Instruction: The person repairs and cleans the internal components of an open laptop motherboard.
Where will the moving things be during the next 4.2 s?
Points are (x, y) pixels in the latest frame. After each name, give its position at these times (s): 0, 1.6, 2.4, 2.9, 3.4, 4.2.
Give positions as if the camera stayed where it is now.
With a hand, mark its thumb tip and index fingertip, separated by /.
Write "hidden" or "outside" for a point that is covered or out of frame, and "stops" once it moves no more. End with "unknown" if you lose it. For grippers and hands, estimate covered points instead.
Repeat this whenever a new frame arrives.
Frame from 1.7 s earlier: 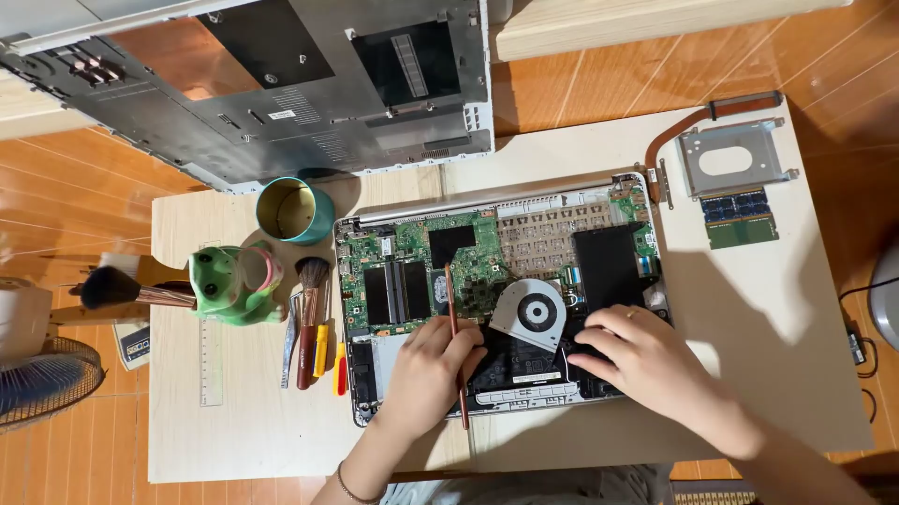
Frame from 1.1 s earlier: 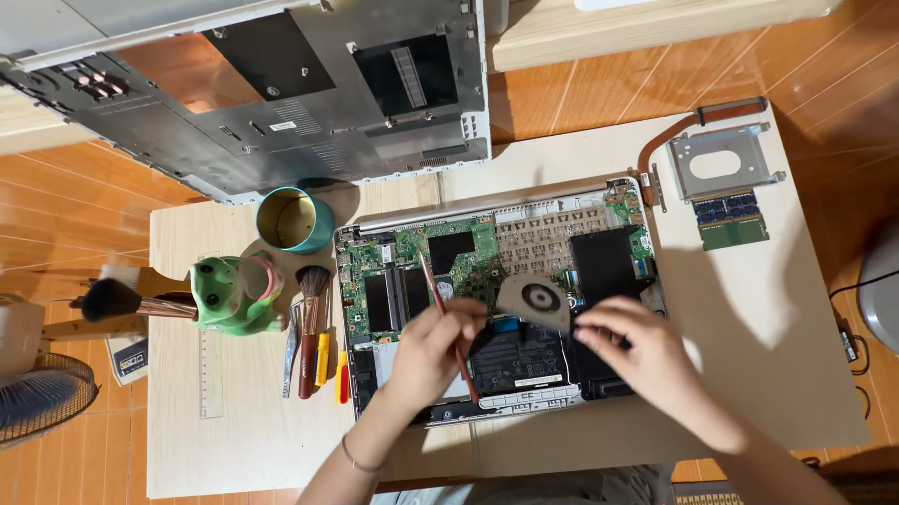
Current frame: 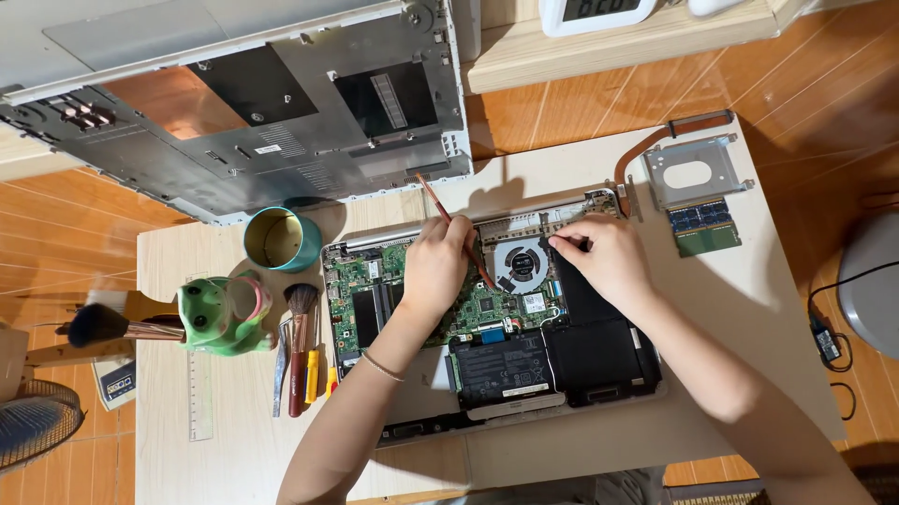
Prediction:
thin copper-handled brush: (452, 229) (305, 343) (327, 373) stops
metal hard drive caddy: (692, 171) (692, 171) (583, 227) (505, 267) (537, 230) (547, 258)
yellow flat brush with white bristles: hidden (134, 318) (134, 318) (175, 293) (112, 322) (409, 288)
left hand: (466, 236)/(463, 235) (297, 412)/(304, 383) (198, 378)/(181, 369) (150, 284)/(122, 287) (24, 327)/(3, 330) (406, 309)/(410, 278)

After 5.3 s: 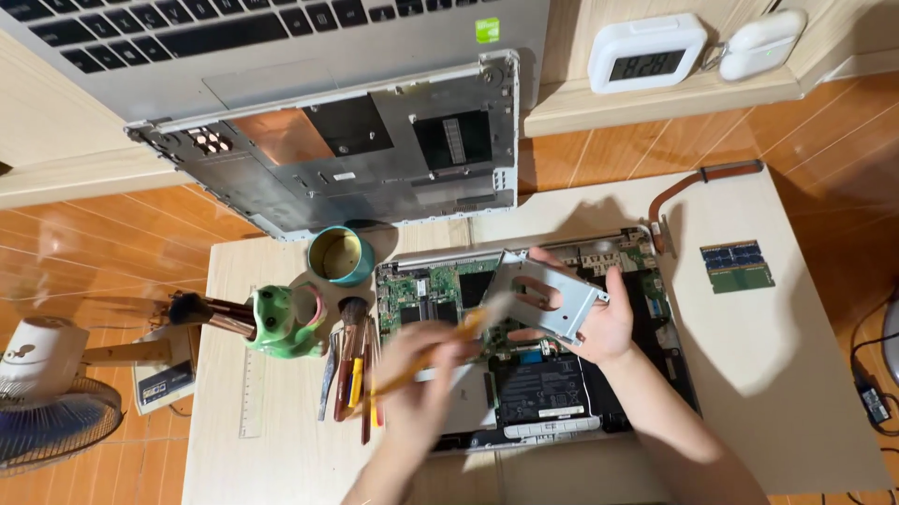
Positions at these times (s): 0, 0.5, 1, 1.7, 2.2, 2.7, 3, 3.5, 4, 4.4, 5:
metal hard drive caddy: (542, 297) (534, 298) (549, 292) (546, 294) (541, 295) (528, 289) (539, 288) (528, 312) (522, 317) (528, 300) (535, 289)
yellow flat brush with white bristles: (428, 358) (586, 377) (480, 327) (460, 327) (472, 323) (545, 300) (558, 365) (480, 334) (460, 320) (426, 342) (503, 326)
left hand: (463, 340)/(459, 331) (562, 361)/(570, 341) (519, 348)/(526, 330) (471, 327)/(472, 314) (487, 311)/(477, 300) (544, 340)/(545, 320) (562, 376)/(569, 353) (511, 340)/(517, 337) (506, 334)/(508, 333) (450, 333)/(458, 315) (506, 324)/(510, 319)
right hand: (620, 262)/(534, 252) (596, 283)/(525, 256) (615, 279)/(546, 241) (605, 296)/(543, 250) (597, 309)/(541, 255) (609, 274)/(527, 259) (612, 267)/(528, 255) (534, 357)/(531, 279) (563, 320)/(518, 286) (535, 316)/(520, 291) (542, 319)/(526, 285)

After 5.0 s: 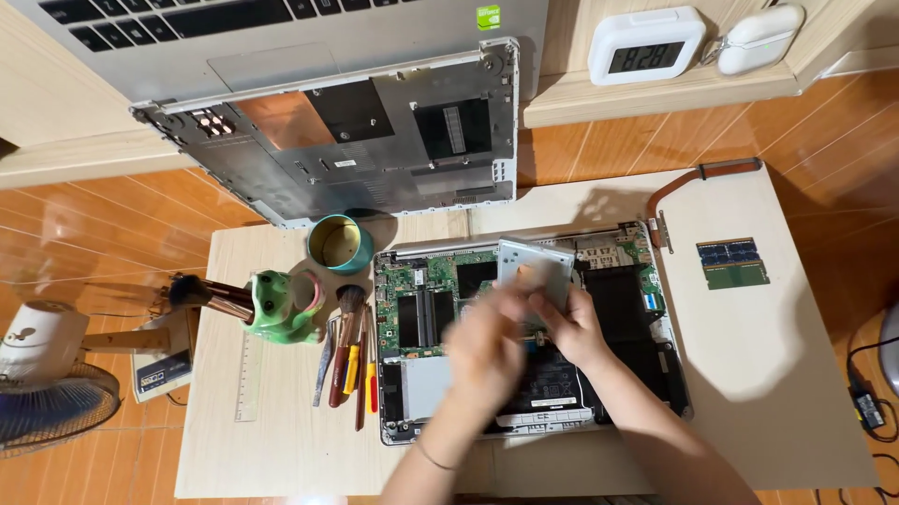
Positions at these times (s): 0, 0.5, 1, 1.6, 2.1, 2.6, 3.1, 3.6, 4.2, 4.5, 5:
metal hard drive caddy: (535, 278) (541, 281) (545, 307) (558, 274) (558, 274) (488, 350) (495, 328) (659, 333) (584, 329) (485, 340) (509, 364)
yellow flat brush with white bristles: (503, 309) (505, 371) (526, 297) (486, 354) (468, 339) (420, 384) (415, 336) (524, 341) (473, 345) (413, 359) (296, 363)
left hand: (505, 306)/(509, 301) (525, 362)/(524, 346) (550, 315)/(552, 289) (504, 339)/(510, 320) (481, 337)/(489, 316) (450, 378)/(456, 366) (447, 341)/(450, 334) (537, 348)/(535, 338) (502, 356)/(497, 342) (449, 362)/(440, 349) (296, 376)/(291, 356)
right hand: (541, 307)/(527, 274) (585, 268)/(531, 269) (582, 272)/(531, 278) (607, 267)/(552, 252) (611, 272)/(554, 241) (496, 406)/(496, 323) (519, 369)/(523, 289) (687, 379)/(712, 291) (621, 365)/(622, 281) (519, 370)/(509, 298) (543, 397)/(532, 320)

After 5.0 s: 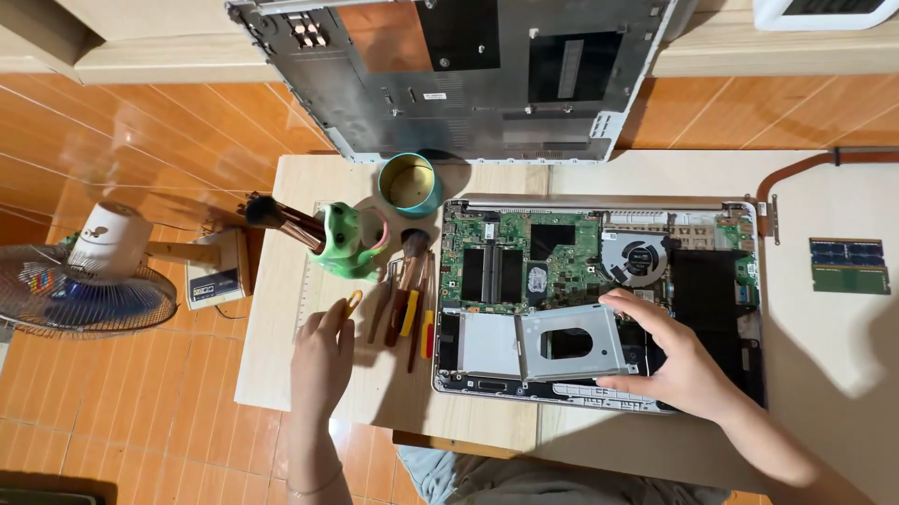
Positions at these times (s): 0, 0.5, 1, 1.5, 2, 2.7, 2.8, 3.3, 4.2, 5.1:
metal hard drive caddy: (570, 342) (526, 357) (499, 340) (500, 341) (498, 343) (493, 340) (496, 341) (498, 338) (491, 347) (491, 347)
yellow flat brush with white bristles: (348, 307) (342, 332) (342, 332) (342, 332) (342, 332) (342, 332) (342, 332) (342, 332) (342, 332) (344, 320)
green RAM stick: (851, 281) (851, 281) (851, 281) (851, 281) (851, 281) (851, 281) (851, 281) (851, 281) (841, 283) (769, 297)
left hand: (346, 320)/(341, 298) (465, 349)/(459, 327) (454, 334)/(450, 320) (456, 332)/(451, 320) (456, 332)/(452, 314) (443, 353)/(446, 335) (448, 357)/(450, 340) (453, 356)/(453, 341) (380, 319)/(377, 306) (340, 333)/(333, 323)
right hand: (603, 383)/(605, 301) (557, 405)/(570, 335) (540, 383)/(551, 315) (542, 379)/(547, 323) (535, 378)/(543, 321) (538, 386)/(547, 318) (541, 391)/(550, 317) (535, 385)/(546, 317) (819, 277)/(883, 276) (781, 286)/(744, 277)

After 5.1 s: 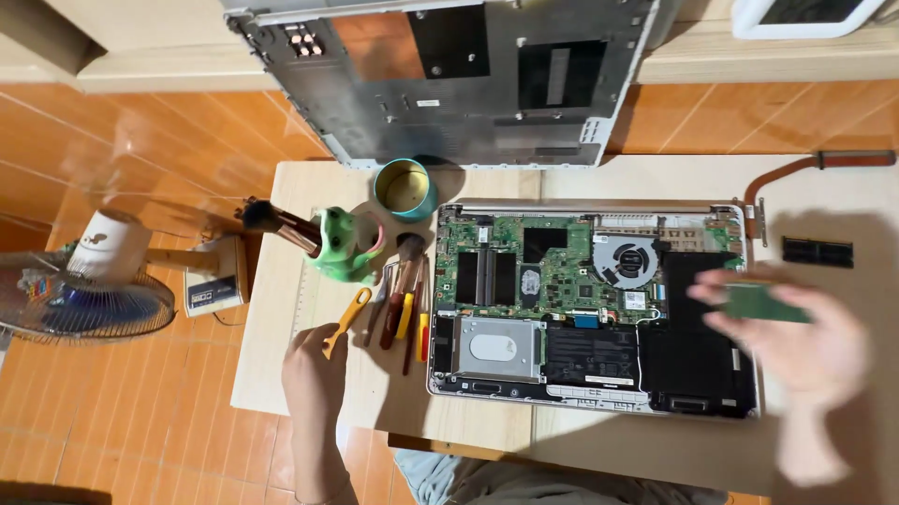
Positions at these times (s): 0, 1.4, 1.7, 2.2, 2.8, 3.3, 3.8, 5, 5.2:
yellow flat brush with white bristles: (346, 321) (544, 332) (549, 332) (561, 318) (550, 337) (504, 338) (642, 423) (486, 358) (485, 373)
green RAM stick: (766, 302) (614, 304) (617, 305) (624, 306) (597, 335) (635, 319) (621, 320) (534, 350) (532, 362)
left hand: (341, 335)/(334, 324) (570, 347)/(568, 336) (580, 344)/(580, 345) (546, 316)/(542, 319) (586, 323)/(582, 346) (487, 330)/(519, 318) (602, 393)/(592, 384) (525, 359)/(517, 360) (527, 365)/(521, 356)
right hand: (777, 291)/(740, 282) (680, 315)/(599, 257) (683, 322)/(608, 249) (692, 330)/(612, 247) (613, 400)/(611, 281) (683, 360)/(614, 279) (651, 343)/(608, 283) (554, 371)/(546, 350) (568, 363)/(552, 345)

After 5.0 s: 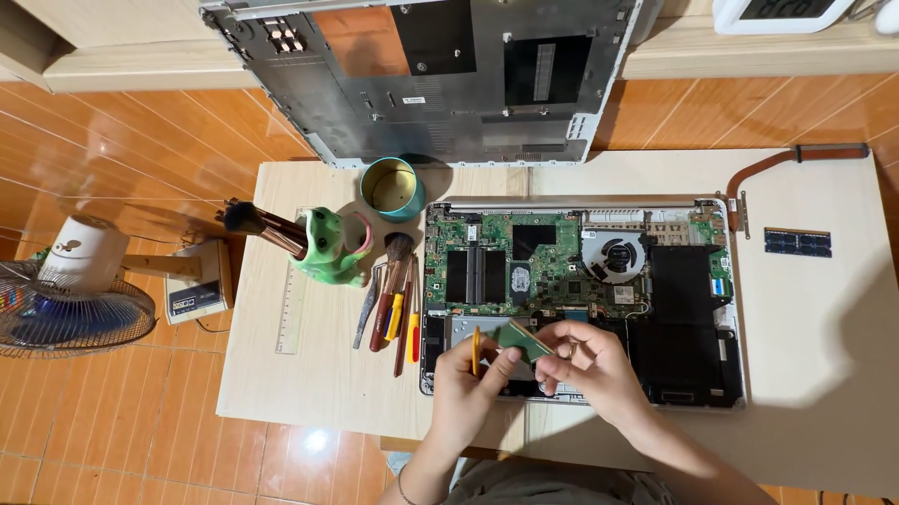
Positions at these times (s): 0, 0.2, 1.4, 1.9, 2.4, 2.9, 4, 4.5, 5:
yellow flat brush with white bristles: (476, 352) (476, 368) (416, 380) (399, 371) (445, 361) (529, 270) (610, 367) (613, 371) (596, 361)
green RAM stick: (524, 342) (523, 354) (501, 271) stops
dark blue RAM stick: (798, 243) (798, 243) (798, 243) (799, 241) (801, 231) (620, 277) (604, 287) (615, 289) (621, 283)
left hand: (515, 352)/(507, 353) (518, 358)/(512, 350) (425, 352)/(434, 349) (347, 328)/(382, 331) (380, 327)/(436, 317) (512, 268)/(519, 262) (598, 355)/(575, 359) (607, 364)/(584, 366) (595, 362)/(572, 363)
right hand: (544, 363)/(535, 342) (558, 354)/(541, 336) (527, 291)/(533, 274) (799, 258)/(805, 223) (782, 227)/(787, 224) (649, 257)/(598, 242) (679, 264)/(598, 258) (681, 265)/(597, 257) (678, 258)/(603, 254)

